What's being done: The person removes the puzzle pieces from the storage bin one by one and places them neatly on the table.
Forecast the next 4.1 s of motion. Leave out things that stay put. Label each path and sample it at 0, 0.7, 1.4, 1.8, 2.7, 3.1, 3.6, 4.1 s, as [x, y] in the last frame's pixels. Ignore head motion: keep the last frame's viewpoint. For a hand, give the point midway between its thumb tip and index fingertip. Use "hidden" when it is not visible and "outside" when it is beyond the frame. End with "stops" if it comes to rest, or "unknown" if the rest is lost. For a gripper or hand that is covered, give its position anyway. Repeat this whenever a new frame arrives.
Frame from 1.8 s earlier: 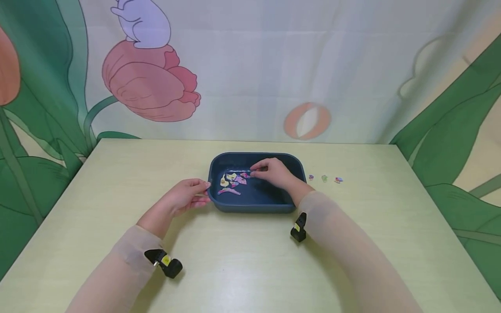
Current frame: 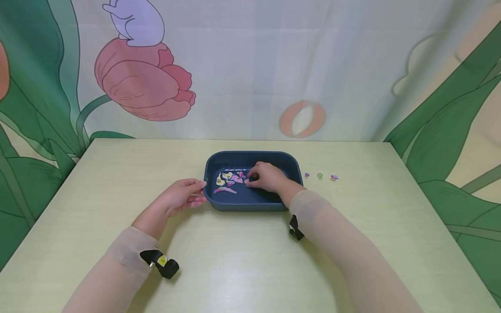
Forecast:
small pink and orange puzzle piece: [247, 181] [246, 181] [245, 180] [245, 173] [259, 179] [262, 179] [267, 177] [271, 177]
right hand: [248, 180] [247, 181] [246, 179] [247, 171] [259, 178] [262, 179] [266, 177] [269, 177]

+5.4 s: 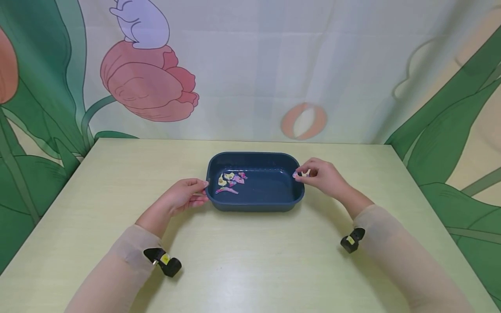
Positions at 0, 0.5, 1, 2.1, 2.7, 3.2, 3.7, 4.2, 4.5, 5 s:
small pink and orange puzzle piece: [296, 176] [303, 175] [317, 175] [344, 180] stops
right hand: [292, 175] [300, 174] [312, 174] [336, 178] [339, 181] [338, 181] [337, 168] [301, 161] [285, 162] [261, 162]

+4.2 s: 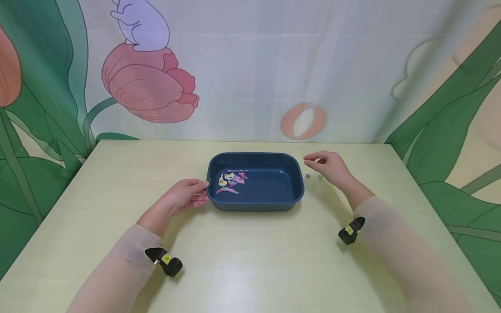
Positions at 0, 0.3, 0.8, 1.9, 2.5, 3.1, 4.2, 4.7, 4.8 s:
magenta and purple puzzle piece: [243, 176] [243, 176] [243, 176] [243, 176] [246, 180] [246, 182] [257, 178] [263, 179] [264, 178]
right hand: [301, 161] [284, 162] [261, 162] [248, 178] [246, 178] [245, 181] [255, 177] [261, 178] [263, 178]

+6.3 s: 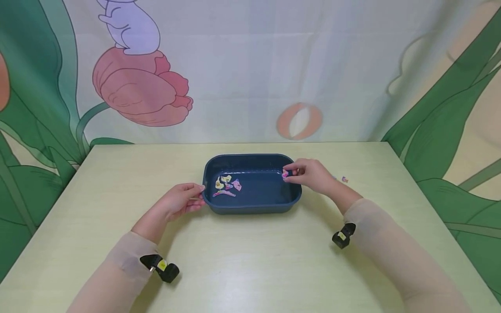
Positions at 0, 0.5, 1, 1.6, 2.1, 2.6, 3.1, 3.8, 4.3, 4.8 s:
magenta and purple puzzle piece: [285, 175] [298, 174] [312, 174] [329, 174] [346, 176] [358, 181] stops
right hand: [282, 174] [294, 172] [306, 172] [322, 172] [338, 173] [348, 177] [349, 176] [348, 176] [337, 166] [299, 161]

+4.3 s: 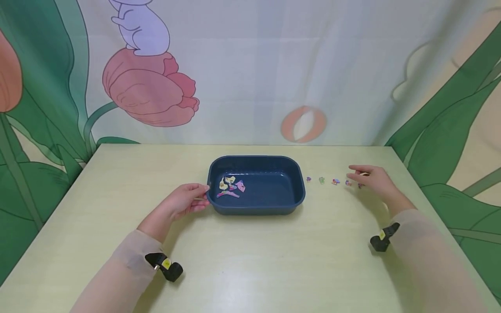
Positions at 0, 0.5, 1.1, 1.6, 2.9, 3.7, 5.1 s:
larger light pink puzzle piece: [240, 186] [240, 186] [240, 186] [240, 186] [241, 186] [243, 179] [271, 177]
right hand: [340, 170] [303, 164] [268, 166] [250, 168] [243, 183] [244, 177] [271, 177]

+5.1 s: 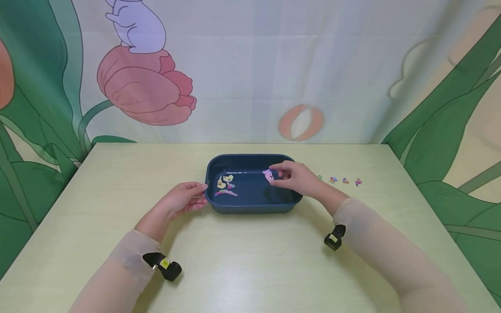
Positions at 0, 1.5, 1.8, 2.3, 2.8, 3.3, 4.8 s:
larger light pink puzzle piece: [268, 176] [310, 181] [312, 185] [310, 195] stops
right hand: [269, 175] [307, 181] [309, 184] [306, 192] [307, 188] [290, 168] [234, 185]

